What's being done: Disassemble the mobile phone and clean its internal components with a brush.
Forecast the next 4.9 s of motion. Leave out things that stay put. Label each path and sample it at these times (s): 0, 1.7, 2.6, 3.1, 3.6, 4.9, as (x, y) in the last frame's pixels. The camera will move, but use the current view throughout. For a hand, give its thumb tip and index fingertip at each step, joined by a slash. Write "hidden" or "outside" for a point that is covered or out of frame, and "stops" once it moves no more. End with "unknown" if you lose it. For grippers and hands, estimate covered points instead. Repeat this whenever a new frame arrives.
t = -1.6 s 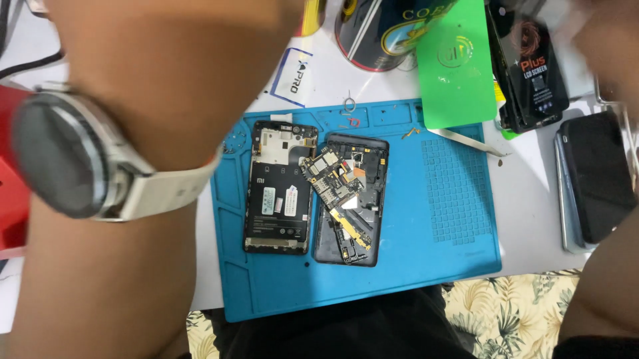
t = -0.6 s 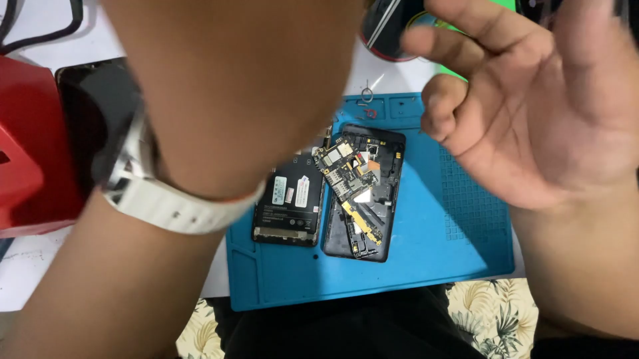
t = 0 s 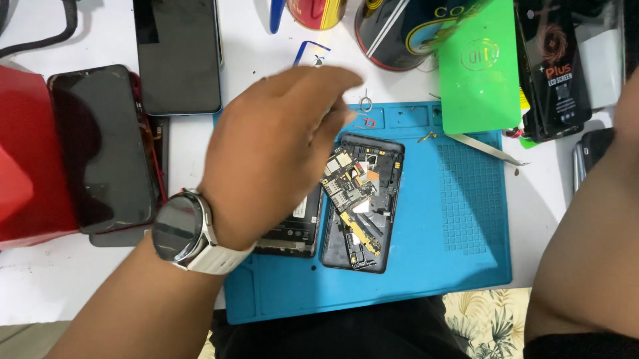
phone motherboard: (348, 179) (373, 137) (359, 123) (363, 123) (379, 130) (387, 132)
green and white toothbrush: hidden hidden hidden hidden (507, 130) (480, 128)
left hand: (339, 111)/(356, 85) (359, 116)/(371, 119) (334, 91)/(336, 109) (323, 82)/(353, 100) (364, 141)/(382, 108) (372, 153)/(384, 139)
right hand: outside (634, 32)/(606, 1) (587, 94)/(566, 31) (579, 83)/(549, 43) (571, 145)/(552, 121) (529, 135)/(522, 122)

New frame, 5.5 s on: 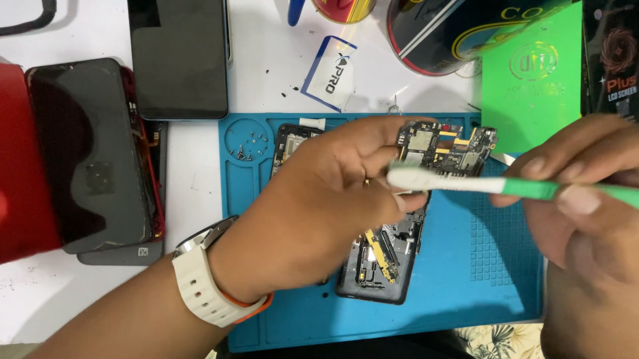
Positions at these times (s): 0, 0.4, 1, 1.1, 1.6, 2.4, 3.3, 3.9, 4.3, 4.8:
phone motherboard: (443, 155) (439, 149) (422, 145) (425, 147) (424, 126) (425, 141) (420, 136) (432, 161) (430, 156) (425, 159)
green and white toothbrush: (511, 186) (512, 188) (524, 178) (513, 189) (542, 152) (536, 152) (549, 149) (526, 150) (534, 145) (526, 143)
left hand: (409, 194)/(443, 139) (398, 139)/(431, 131) (390, 134)/(378, 142) (394, 125)/(373, 151) (398, 135)/(389, 118) (403, 148)/(424, 111) (396, 144)/(413, 104) (410, 156)/(421, 133) (403, 159)/(408, 136) (403, 164)/(406, 139)
right hand: (578, 189)/(574, 170) (573, 188)/(572, 172) (588, 180)/(586, 165) (575, 188)/(575, 172) (601, 166)/(598, 150) (603, 159)/(601, 149) (608, 158)/(592, 146) (585, 164)/(588, 153) (586, 163)/(592, 148) (576, 158)/(583, 146)

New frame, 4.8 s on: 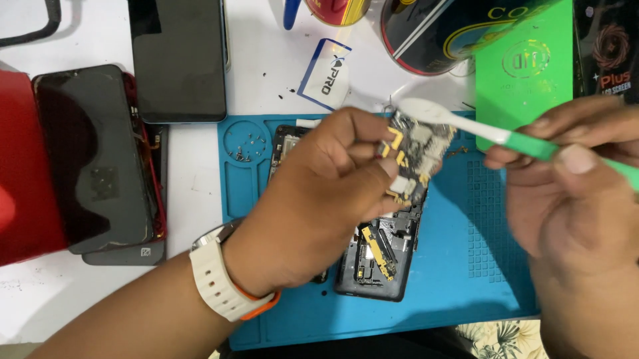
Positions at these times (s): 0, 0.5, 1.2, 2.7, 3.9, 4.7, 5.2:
phone motherboard: (415, 158) (395, 129) (399, 131) (419, 139) (396, 125) (405, 137) (404, 139)
green and white toothbrush: (515, 141) (552, 139) (504, 165) (490, 186) (520, 180) (522, 151) (509, 161)
left hand: (394, 162)/(397, 138) (373, 142)/(373, 119) (378, 145)/(376, 123) (391, 197)/(406, 162) (368, 132)/(379, 109) (379, 141)/(396, 130) (375, 140)/(391, 129)
right hand: (563, 154)/(571, 142) (607, 145)/(592, 129) (558, 166)/(560, 151) (543, 181)/(540, 166) (594, 166)/(581, 158) (577, 155)/(571, 144) (573, 157)/(569, 142)

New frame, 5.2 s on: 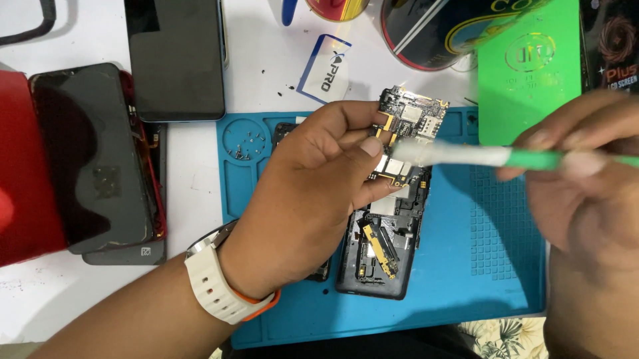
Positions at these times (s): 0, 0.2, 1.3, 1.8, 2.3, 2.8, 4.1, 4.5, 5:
phone motherboard: (406, 136) (409, 138) (413, 142) (396, 131) (373, 150) (378, 142) (387, 138) stops
green and white toothbrush: (513, 158) (501, 165) (507, 155) (554, 140) (567, 146) (551, 160) (510, 174) (496, 181) (512, 179)
left hand: (377, 138)/(393, 126) (379, 141)/(392, 128) (401, 176)/(417, 128) (382, 163)/(389, 116) (375, 119)/(435, 123) (374, 117)/(416, 114) (385, 138)/(369, 146) (384, 135)/(388, 137) (385, 135)/(376, 142)
right hand: (579, 153)/(575, 138) (552, 161)/(553, 148) (564, 156)/(564, 142) (619, 142)/(608, 131) outside/(621, 135) (621, 157)/(610, 159) (580, 169)/(572, 154) (560, 175)/(555, 160) (572, 170)/(566, 158)

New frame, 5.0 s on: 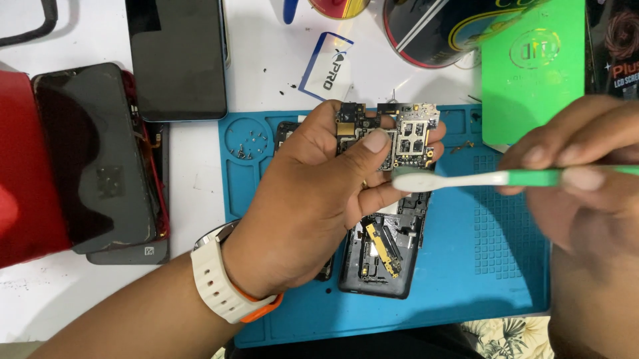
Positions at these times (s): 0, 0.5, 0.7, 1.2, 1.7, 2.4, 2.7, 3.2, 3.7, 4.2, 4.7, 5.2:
phone motherboard: (389, 137) (394, 147) (400, 148) (404, 152) (408, 162) (414, 168) (410, 165) (411, 164) (410, 168) (409, 170) (407, 180) (405, 182)
green and white toothbrush: (513, 177) (532, 157) (488, 183) (511, 178) (521, 166) (483, 191) (472, 197) (496, 176) (513, 160) (494, 160) (521, 146) (490, 174)
left hand: (384, 136)/(375, 142) (378, 135)/(417, 103) (380, 138)/(424, 113) (383, 140)/(426, 118) (381, 138)/(433, 123) (376, 132)/(435, 126) (375, 131)/(432, 125) (376, 131)/(434, 127) (357, 119)/(438, 132) (348, 113)/(438, 134) (411, 181)/(436, 149) (412, 180)/(442, 136)
right hand: (575, 168)/(568, 156) (592, 150)/(582, 139) (544, 174)/(541, 160) (570, 167)/(563, 154) (578, 159)/(570, 148) (529, 183)/(528, 169) (521, 190)/(520, 175) (546, 178)/(545, 161) (581, 161)/(575, 144) (554, 164)/(554, 145) (587, 154)/(581, 137) (558, 170)/(557, 154)

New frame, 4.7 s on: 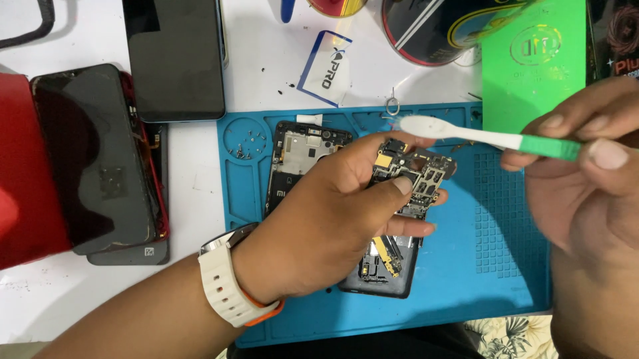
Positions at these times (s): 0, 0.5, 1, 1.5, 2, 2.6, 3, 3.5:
phone motherboard: (407, 178) (405, 181) (408, 179) (407, 178) (404, 178) (403, 176) (399, 175) (394, 166)
green and white toothbrush: (523, 144) (491, 172) (505, 146) (530, 154) (512, 169) (553, 150) (546, 152) (562, 143)
left hand: (411, 180)/(436, 147) (412, 179)/(443, 134) (413, 182)/(441, 142) (411, 178)/(437, 149) (407, 179)/(435, 140) (406, 176)/(433, 146) (402, 177)/(427, 134) (393, 166)/(420, 128)
right hand: (591, 151)/(584, 133) (561, 168)/(559, 151) (572, 155)/(570, 136) (602, 154)/(590, 142) (590, 162)/(575, 150) (625, 144)/(609, 139) (617, 134)/(601, 130) (638, 142)/(603, 127)

